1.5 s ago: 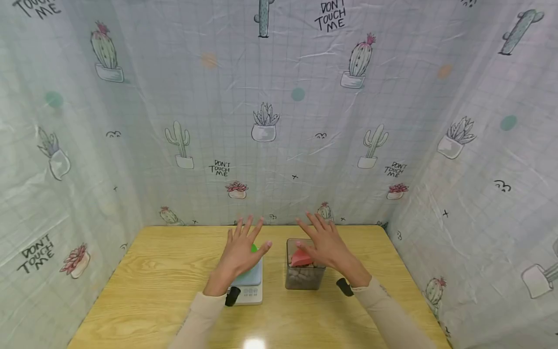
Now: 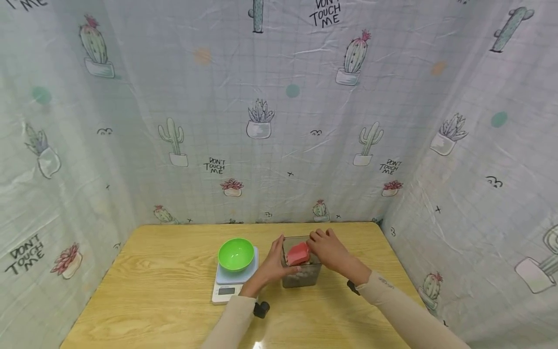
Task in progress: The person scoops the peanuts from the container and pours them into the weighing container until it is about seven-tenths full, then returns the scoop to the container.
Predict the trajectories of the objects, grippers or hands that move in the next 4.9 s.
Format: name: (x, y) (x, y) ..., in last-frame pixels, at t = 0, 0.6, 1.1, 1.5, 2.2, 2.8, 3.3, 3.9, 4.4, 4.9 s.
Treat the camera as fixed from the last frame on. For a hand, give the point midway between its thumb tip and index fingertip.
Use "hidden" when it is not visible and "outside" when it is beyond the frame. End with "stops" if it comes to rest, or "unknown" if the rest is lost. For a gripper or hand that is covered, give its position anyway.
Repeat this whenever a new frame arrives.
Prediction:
red plastic scoop: (300, 253) (301, 248) (307, 245) (299, 250) (299, 251) (303, 248) (306, 241) (292, 231) (271, 230) (253, 238)
left hand: (290, 251) (289, 251) (289, 251) (289, 251) (290, 251) (291, 251) (287, 245) (257, 234) (232, 238) (229, 251)
right hand: (309, 249) (312, 242) (311, 241) (305, 248) (305, 251) (312, 249) (316, 242) (301, 233) (279, 230) (261, 237)

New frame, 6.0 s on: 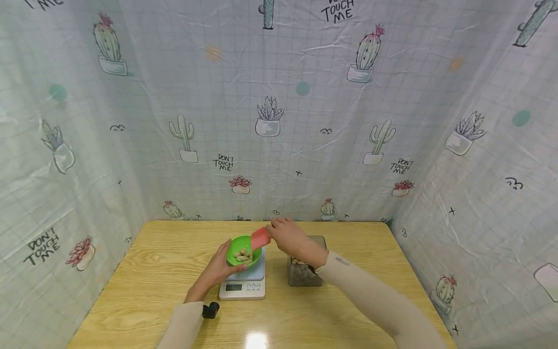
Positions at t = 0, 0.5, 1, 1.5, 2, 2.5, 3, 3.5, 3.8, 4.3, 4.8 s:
red plastic scoop: (261, 238) (274, 233) (295, 233) (315, 240) (314, 246) (313, 250) (308, 253) (305, 254) (305, 253) (306, 250) (310, 247)
left hand: (236, 253) (235, 245) (257, 238) (293, 247) stops
right hand: (268, 235) (284, 232) (306, 236) (327, 242) (324, 245) (320, 246) (313, 250) (312, 254) (311, 254) (315, 250) (321, 248)

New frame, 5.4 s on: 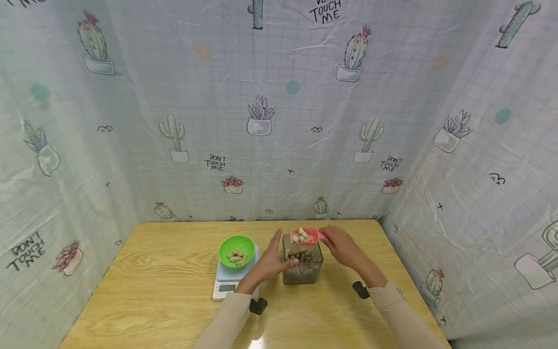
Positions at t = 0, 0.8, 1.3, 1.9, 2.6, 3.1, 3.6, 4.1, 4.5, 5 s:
red plastic scoop: (307, 236) (291, 224) (271, 228) (253, 239) (248, 242) (250, 239) (252, 234) (268, 230) (292, 233) (304, 240)
right hand: (317, 237) (301, 226) (280, 230) (261, 238) (255, 240) (256, 233) (259, 231) (277, 231) (300, 236) (313, 242)

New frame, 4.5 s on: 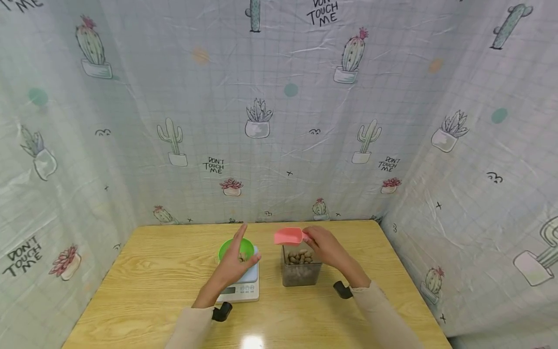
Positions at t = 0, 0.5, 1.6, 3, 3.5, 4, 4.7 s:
red plastic scoop: (291, 236) (304, 243) (306, 246) (300, 251) (296, 251) (295, 254) (298, 250)
left hand: (251, 239) (282, 246) (290, 250) stops
right hand: (300, 239) (313, 244) (312, 243) (307, 246) (302, 245) (301, 252) (306, 248)

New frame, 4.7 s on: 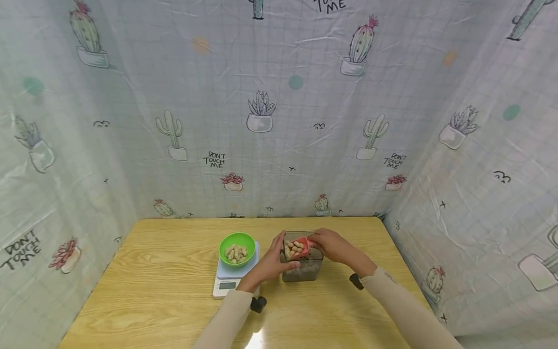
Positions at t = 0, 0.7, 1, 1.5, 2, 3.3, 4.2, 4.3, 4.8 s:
red plastic scoop: (299, 247) (305, 244) (309, 240) (310, 233) (299, 225) (256, 240) (245, 242) (245, 243) (250, 237)
left hand: (291, 246) (290, 247) (290, 246) (279, 237) (253, 233) (228, 251) stops
right hand: (307, 246) (313, 245) (320, 243) (320, 235) (309, 228) (265, 240) (251, 239) (250, 238) (253, 233)

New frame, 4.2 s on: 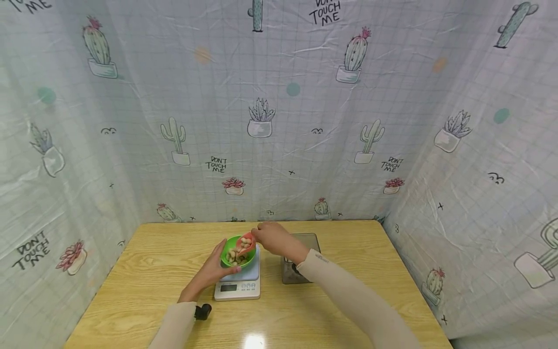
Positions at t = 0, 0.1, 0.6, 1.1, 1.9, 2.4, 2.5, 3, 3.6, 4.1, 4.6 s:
red plastic scoop: (247, 242) (247, 244) (251, 238) (256, 243) (283, 233) (297, 233) (301, 232) (308, 241) (308, 247) (306, 248) (304, 253)
left hand: (231, 253) (231, 253) (231, 253) (228, 251) (242, 238) (266, 240) (273, 243) (288, 249) stops
right hand: (252, 240) (252, 239) (254, 234) (264, 238) (294, 235) (308, 235) (311, 235) (320, 242) (316, 242) (312, 242) (309, 248)

